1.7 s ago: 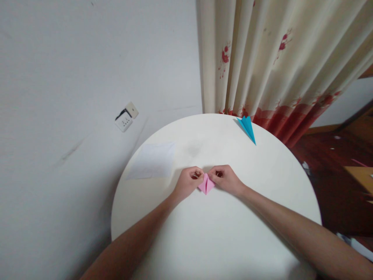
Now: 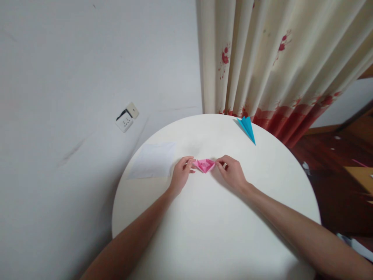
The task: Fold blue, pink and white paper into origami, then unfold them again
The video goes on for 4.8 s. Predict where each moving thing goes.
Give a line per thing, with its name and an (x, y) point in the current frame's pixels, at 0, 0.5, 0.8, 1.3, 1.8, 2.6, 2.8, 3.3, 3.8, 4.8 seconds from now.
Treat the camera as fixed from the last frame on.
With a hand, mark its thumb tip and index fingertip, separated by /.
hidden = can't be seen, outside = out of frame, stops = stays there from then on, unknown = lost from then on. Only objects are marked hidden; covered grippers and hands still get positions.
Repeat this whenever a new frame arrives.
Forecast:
pink origami paper boat: (204, 166) (202, 167) (203, 167) (204, 170) (203, 170) (203, 172) (202, 172) (202, 172) (201, 172) (235, 127)
left hand: (194, 159)/(194, 159) (199, 167)/(197, 158) (202, 174)/(204, 165) (200, 174)/(204, 175) (200, 174)/(204, 178) (198, 174)/(202, 174) (196, 173)/(200, 173) (192, 168)/(202, 166) (185, 162)/(192, 155) (188, 161)/(192, 156)
right hand: (217, 163)/(215, 165) (210, 172)/(206, 165) (211, 172)/(207, 169) (213, 173)/(209, 171) (213, 174)/(212, 175) (213, 176)/(213, 178) (213, 176)/(213, 178) (211, 177)/(209, 174) (212, 178)/(213, 180) (240, 131)/(238, 134)

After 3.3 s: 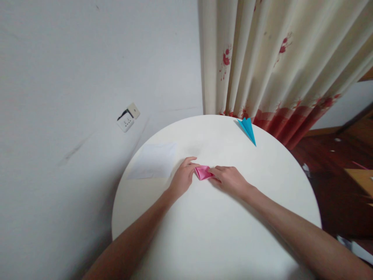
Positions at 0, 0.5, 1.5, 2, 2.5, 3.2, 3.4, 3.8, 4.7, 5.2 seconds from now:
pink origami paper boat: (203, 173) (202, 173) (236, 128) stops
white paper sheet: (153, 161) (153, 161) (153, 161) (153, 161) (153, 161) (153, 161) (153, 161) (153, 161) (159, 162) (207, 174)
left hand: (193, 169)/(202, 167) (186, 163)/(193, 156) (189, 162)/(193, 157) (190, 162)/(194, 158) (191, 164)/(196, 160) (194, 165)/(198, 164) (195, 165)/(198, 163) (195, 165)/(199, 164) (165, 160)/(164, 153) (206, 176)/(206, 162)
right hand: (212, 178)/(210, 175) (213, 179)/(214, 181) (241, 132)/(238, 135) (241, 134)/(241, 134) (239, 136)/(238, 138) (238, 135)/(239, 137) (239, 136)/(239, 138) (239, 137)/(238, 139) (234, 153)/(231, 156) (218, 162)/(211, 155)

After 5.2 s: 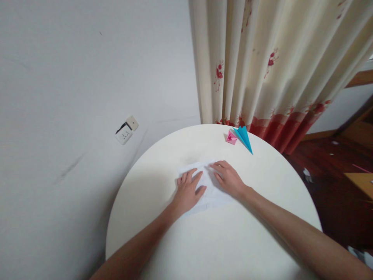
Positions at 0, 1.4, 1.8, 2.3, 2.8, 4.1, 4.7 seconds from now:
left hand: (204, 188)/(204, 174) (198, 188)/(201, 181) (195, 182)/(197, 183) (187, 176)/(189, 174) (201, 186)/(204, 174) unknown
right hand: (215, 173)/(208, 166) (211, 182)/(207, 182) (210, 179)/(212, 182) (218, 169)/(217, 168) (218, 171)/(215, 163) unknown

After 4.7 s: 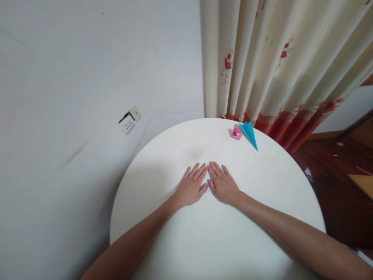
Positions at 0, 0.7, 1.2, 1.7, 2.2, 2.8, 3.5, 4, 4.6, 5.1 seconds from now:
white paper sheet: (207, 179) (208, 179) (207, 179) (204, 179) (203, 179) (206, 180) (206, 179) (204, 175) (204, 167) (210, 165)
left hand: (207, 184)/(209, 168) (207, 184)/(208, 168) (207, 184)/(205, 168) (201, 184)/(197, 168) (194, 182)/(186, 166) (204, 192)/(205, 170) (197, 183)/(205, 176) (192, 177)/(201, 170) (183, 164)/(188, 162) (194, 180)/(200, 179)
right hand: (209, 180)/(208, 166) (209, 180)/(207, 166) (209, 180)/(209, 165) (210, 178)/(211, 163) (215, 176)/(215, 162) (217, 169)/(214, 161) (215, 193)/(208, 170) (222, 176)/(210, 169) (227, 165)/(217, 158) (241, 163)/(226, 161)

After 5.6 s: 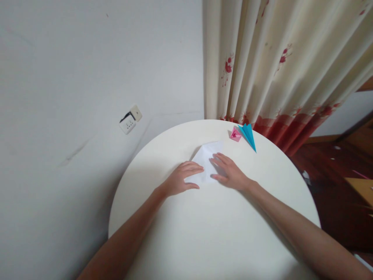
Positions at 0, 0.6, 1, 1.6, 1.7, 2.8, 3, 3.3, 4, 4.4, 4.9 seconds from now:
white paper sheet: (206, 163) (207, 155) (213, 165) (210, 161) (208, 164) (208, 161) (206, 166) (207, 169) (208, 176) stops
left hand: (200, 190)/(205, 172) (182, 166)/(190, 157) (180, 158)/(180, 149) (213, 191)/(195, 156) (210, 186)/(193, 156) (199, 189)/(202, 168) (196, 176)/(198, 162) (197, 177)/(199, 162) (203, 184)/(207, 170) (197, 176)/(199, 176) (192, 169)/(193, 172)
right hand: (213, 176)/(211, 160) (226, 165)/(215, 154) (234, 164)/(224, 150) (229, 167)/(218, 154) (225, 171)/(214, 158) (221, 184)/(210, 176) (217, 183)/(211, 177) (215, 177)/(214, 160) (211, 180)/(208, 169) (215, 175)/(211, 173) (220, 169)/(216, 172)

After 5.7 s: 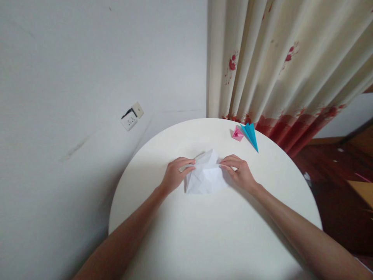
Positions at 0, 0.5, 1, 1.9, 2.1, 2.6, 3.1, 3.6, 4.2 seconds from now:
white paper sheet: (206, 173) (205, 186) (205, 178) (205, 181) (207, 184) (210, 186) (209, 190) (206, 192) (206, 192)
left hand: (195, 167)/(196, 164) (204, 187)/(206, 163) (203, 184)/(205, 169) (201, 174)/(201, 175) (202, 176)/(203, 177) (205, 172)/(202, 186) (207, 175)/(207, 183) (205, 171)/(199, 186) (207, 176)/(202, 187)
right hand: (222, 166)/(218, 168) (219, 169)/(215, 172) (218, 171)/(214, 173) (215, 174)/(214, 177) (214, 174)/(215, 179) (209, 179)/(216, 181) (211, 176)/(217, 182) (209, 177)/(214, 186) (209, 177)/(213, 186)

